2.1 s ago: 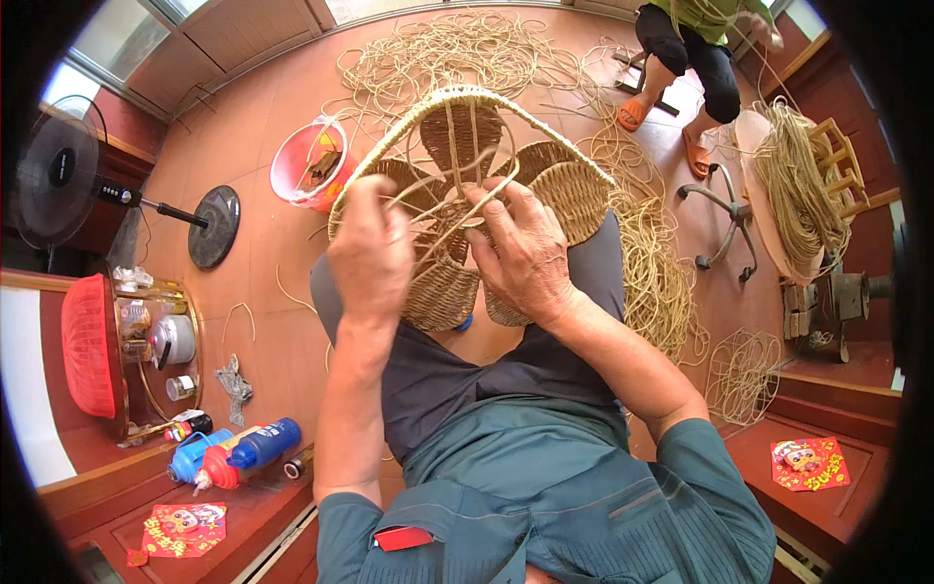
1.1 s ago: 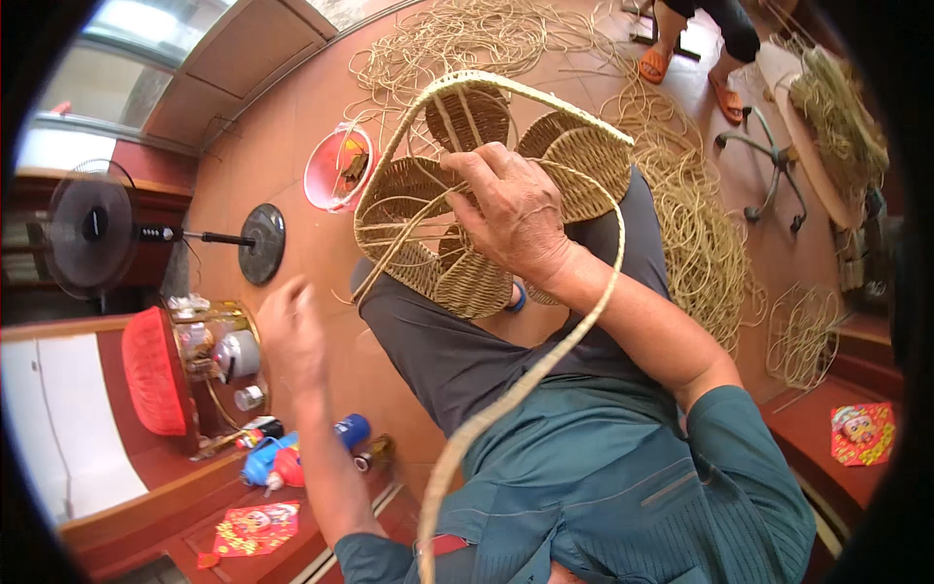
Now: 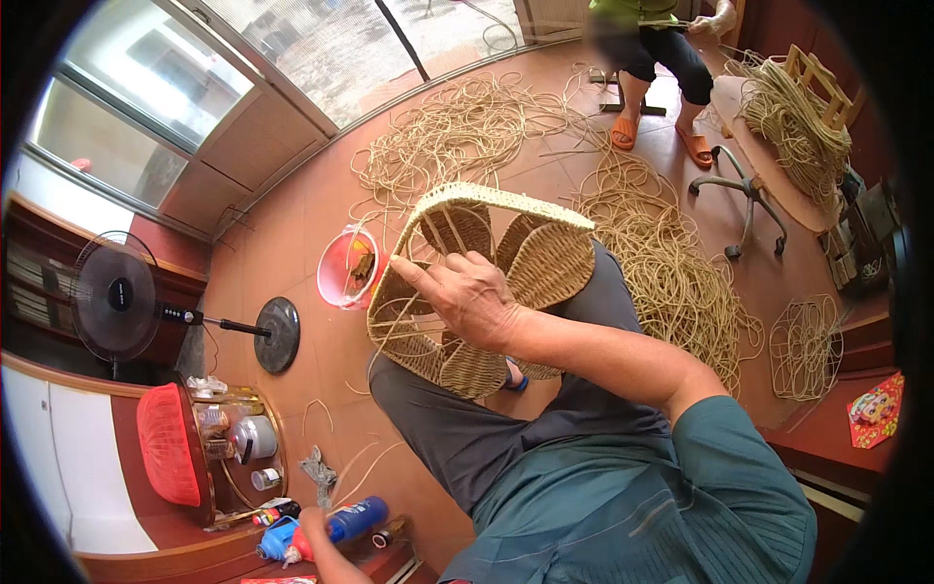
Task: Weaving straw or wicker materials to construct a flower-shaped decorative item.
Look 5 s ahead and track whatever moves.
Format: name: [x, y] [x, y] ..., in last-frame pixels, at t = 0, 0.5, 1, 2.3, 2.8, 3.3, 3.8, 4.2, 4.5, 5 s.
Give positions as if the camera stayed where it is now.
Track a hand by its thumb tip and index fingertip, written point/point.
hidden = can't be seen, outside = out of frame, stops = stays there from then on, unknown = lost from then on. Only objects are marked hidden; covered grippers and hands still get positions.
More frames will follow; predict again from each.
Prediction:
straw weaving cord: [382, 343] [401, 318] [405, 318] [384, 414] [410, 406] [403, 418] [394, 423] [444, 416] [521, 396] [568, 375]
left hand: [319, 503]/[315, 505] [412, 361]/[412, 354] [515, 291]/[506, 278] [295, 410]/[296, 416] [268, 432]/[263, 424] [277, 393]/[277, 388] [287, 393]/[288, 384] [346, 398]/[343, 369] [448, 319]/[447, 297] [484, 278]/[480, 272]
right hand: [438, 295]/[400, 256] [440, 295]/[405, 243] [507, 250]/[494, 211] [548, 278]/[532, 256] [426, 302]/[420, 282] [392, 279]/[398, 259] [389, 282]/[391, 272] [425, 300]/[422, 286] [481, 266]/[468, 259] [530, 215]/[522, 208]

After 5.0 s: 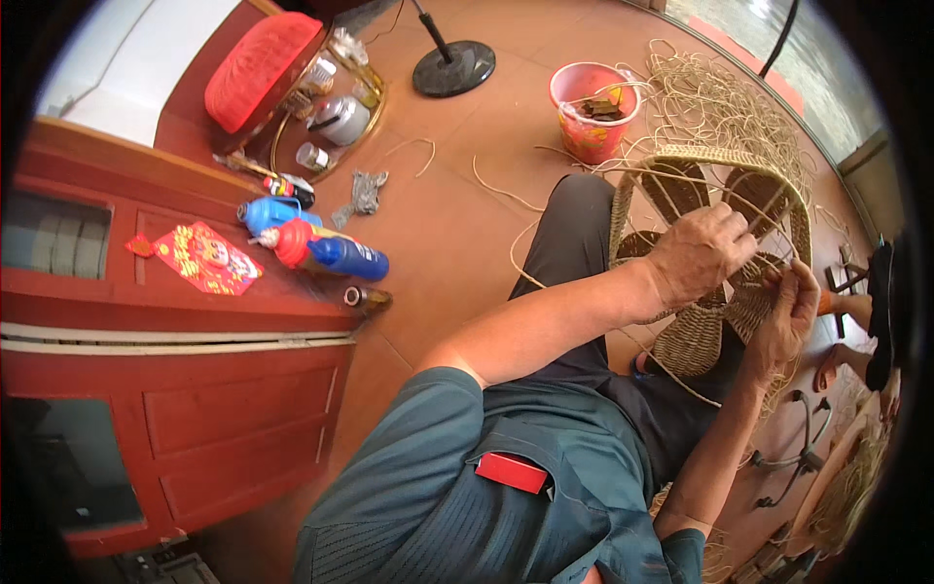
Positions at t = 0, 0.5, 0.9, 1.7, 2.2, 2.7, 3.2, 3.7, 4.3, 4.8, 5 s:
woven flower-pattern basket: [711, 255] [717, 252] [717, 265] [722, 249] [704, 244] [715, 258] [706, 246] [694, 208] [694, 219] [690, 214] [692, 222]
straw weaving cord: [679, 380] [687, 383] [623, 349] [701, 367] [800, 343] [758, 454] [732, 464] [717, 470] [681, 317] [685, 304] [688, 310]
large pile of straw cord: [781, 387] [781, 387] [781, 387] [781, 387] [781, 387] [781, 387] [781, 387] [781, 387] [781, 387] [776, 449] [771, 447]
left hand: [734, 255]/[736, 247] [757, 244]/[756, 237] [707, 235]/[714, 222] [701, 213]/[696, 181] [700, 205]/[699, 190] [714, 211]/[713, 196] [707, 199]/[706, 182] [702, 184]/[697, 171] [694, 175]/[683, 163] [687, 174]/[673, 165] [691, 181]/[677, 170]
right hand: [789, 271]/[789, 259] [791, 261]/[798, 251] [722, 243]/[763, 217] [721, 226]/[755, 214] [818, 387]/[826, 378] outside outside outside [647, 447]/[654, 453] [696, 411]/[691, 415] [691, 413]/[694, 418]

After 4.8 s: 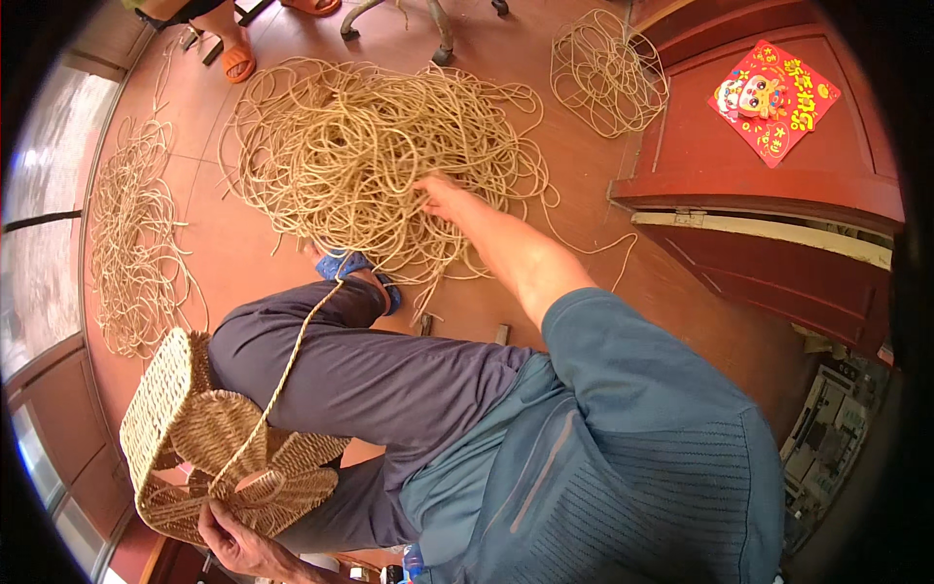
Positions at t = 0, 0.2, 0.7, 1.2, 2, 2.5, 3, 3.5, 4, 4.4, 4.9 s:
woven flower-pattern basket: [219, 445] [223, 440] [221, 446] [227, 432] [225, 432] [227, 425] [225, 426] [221, 436] [214, 461] [224, 451] [224, 447]
straw weaving cord: [289, 365] [293, 359] [285, 362] [316, 375] [337, 371] [316, 349] [358, 290] [278, 366] [274, 378] [276, 335] [274, 322]
large pile of straw cord: [376, 161] [384, 152] [382, 164] [359, 155] [398, 148] [405, 156] [429, 158] stops
left hand: [207, 506]/[208, 499] [208, 501]/[207, 494] [207, 500]/[205, 490] [223, 499]/[223, 491] [235, 497]/[229, 497] [224, 493]/[221, 485] [220, 481]/[218, 476] [221, 469]/[212, 463] [216, 468]/[200, 460] [207, 447]/[207, 448] [196, 430]/[160, 437]
right hand: [414, 185]/[424, 177] [420, 184]/[427, 168] [494, 238]/[489, 230] [358, 222]/[337, 213] [452, 174]/[444, 151] [477, 163]/[467, 149] [602, 169]/[601, 169] [405, 180]/[396, 167] [235, 444]/[206, 437] [229, 435]/[211, 427] [222, 439]/[206, 428]

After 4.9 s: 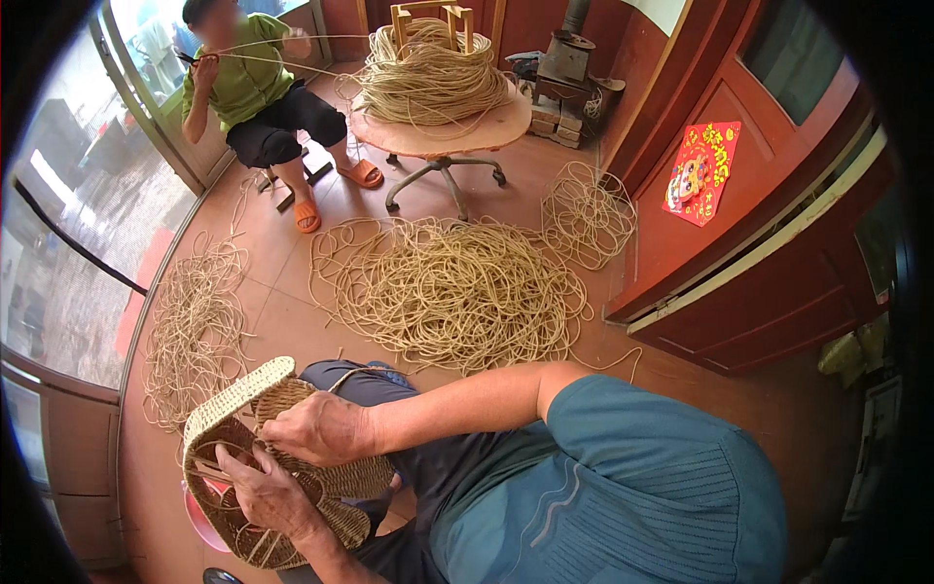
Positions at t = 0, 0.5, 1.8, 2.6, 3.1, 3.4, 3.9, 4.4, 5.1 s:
straw weaving cord: [347, 375] [328, 369] [270, 515] [274, 543] [337, 483] [317, 450] [288, 474] [254, 493] [291, 493]
left hand: [252, 452]/[216, 443] [242, 449]/[201, 447] [265, 540]/[252, 532] outside [385, 529]/[373, 519] [286, 485]/[286, 476] [239, 462]/[230, 457] [238, 534]/[231, 528] [189, 531]/[178, 519]
right hand: [283, 447]/[273, 434] [276, 453]/[259, 440] [263, 460]/[256, 450] [268, 438]/[258, 433] [265, 442]/[260, 435] [269, 447]/[262, 439] [263, 462]/[257, 450] [278, 493]/[248, 483] [288, 502]/[236, 474]

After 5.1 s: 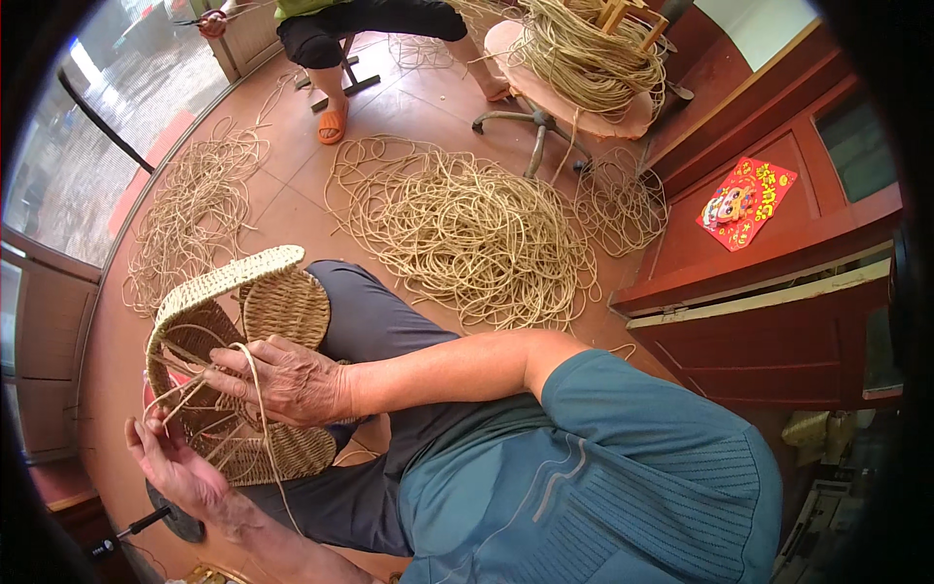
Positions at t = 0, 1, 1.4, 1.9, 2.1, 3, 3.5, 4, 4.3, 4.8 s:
straw weaving cord: [260, 401] [211, 333] [208, 330] [221, 334] [232, 340] [319, 403] [340, 408] [338, 408] [198, 467] [228, 456]
left hand: [140, 429]/[131, 414] [115, 403]/[107, 390] [197, 379]/[191, 389] [202, 395]/[190, 393] [198, 445]/[179, 438] outside [216, 512]/[198, 501] [215, 460]/[214, 456] [197, 524]/[198, 523] [261, 577]/[256, 582]
right hand: [255, 412]/[206, 370] [260, 401]/[211, 368] [257, 399]/[216, 371] [254, 400]/[217, 376] [250, 409]/[214, 383] [237, 426]/[226, 407] [227, 420]/[231, 407] [225, 417]/[229, 407] [225, 415]/[224, 404] [211, 425]/[169, 397]

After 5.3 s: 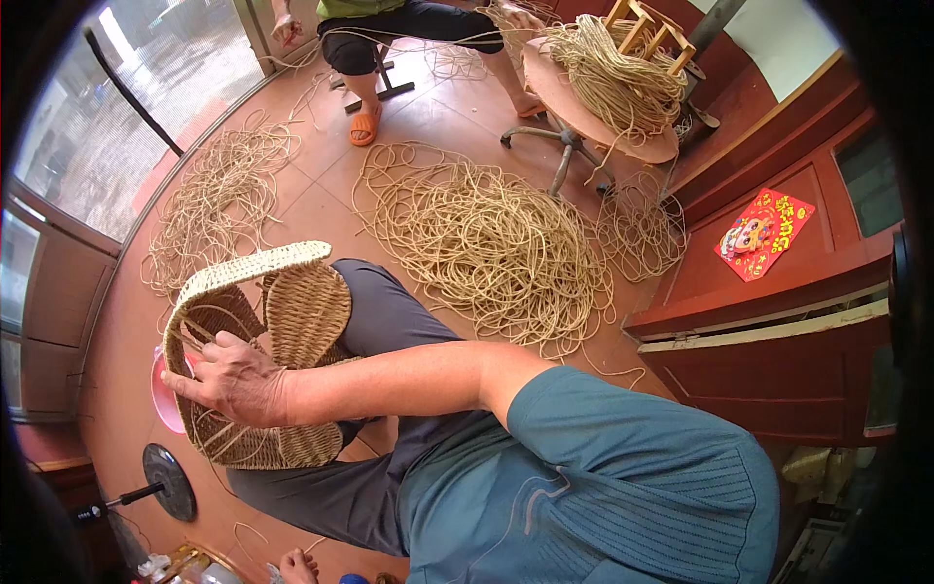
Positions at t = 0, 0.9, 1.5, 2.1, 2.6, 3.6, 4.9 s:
woven flower-pattern basket: [260, 358] [255, 378] [263, 367] [258, 370] [258, 368] [250, 372] [265, 365]
straw weaving cord: [226, 445] [213, 399] [237, 273] [234, 275] [293, 311] [236, 321] [471, 317]
left hand: [289, 547]/[296, 552] [234, 431]/[227, 420] [243, 366]/[234, 358] [243, 354]/[235, 349] [259, 354]/[247, 348] [253, 359]/[238, 345] [248, 318]/[239, 312]
right hand: [203, 395]/[168, 372] [236, 362]/[215, 343] [263, 201]/[246, 187] [298, 301]/[264, 297] [316, 295]/[294, 267] [267, 316]/[252, 293] [689, 228]/[693, 230]

